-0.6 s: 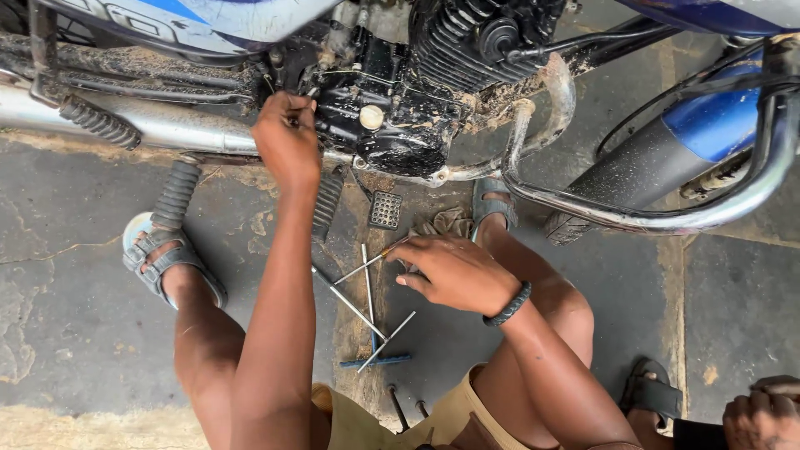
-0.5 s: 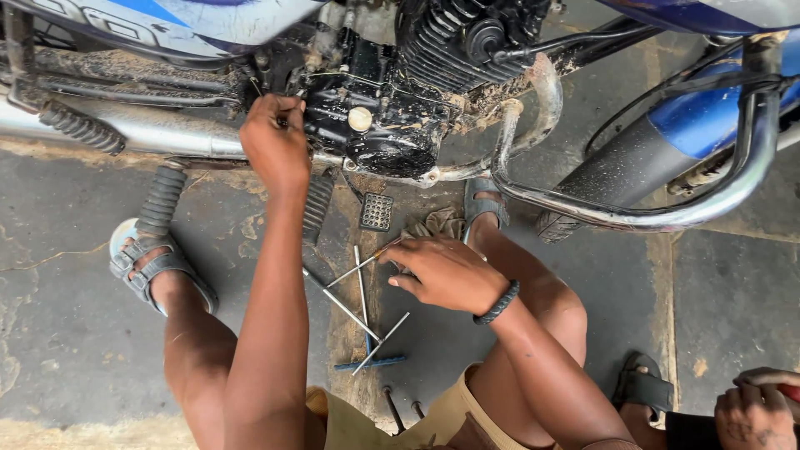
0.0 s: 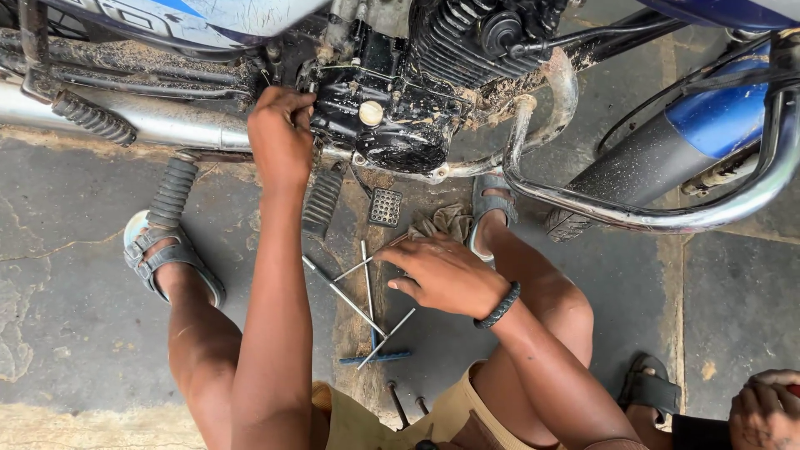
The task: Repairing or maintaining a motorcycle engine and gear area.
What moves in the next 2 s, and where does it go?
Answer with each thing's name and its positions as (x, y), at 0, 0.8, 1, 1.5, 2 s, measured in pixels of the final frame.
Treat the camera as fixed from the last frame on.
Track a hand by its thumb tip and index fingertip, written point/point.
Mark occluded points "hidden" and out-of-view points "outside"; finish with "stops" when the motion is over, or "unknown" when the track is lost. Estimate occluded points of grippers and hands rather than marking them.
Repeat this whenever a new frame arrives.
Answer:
left hand: (300, 112)/(309, 92) (305, 99)/(300, 95) (297, 94)/(299, 90) (288, 190)/(286, 164) (350, 284)/(363, 251)
right hand: (392, 289)/(380, 259) (387, 296)/(371, 265) (381, 292)/(370, 265) (398, 311)/(396, 308) (378, 355)/(373, 339)

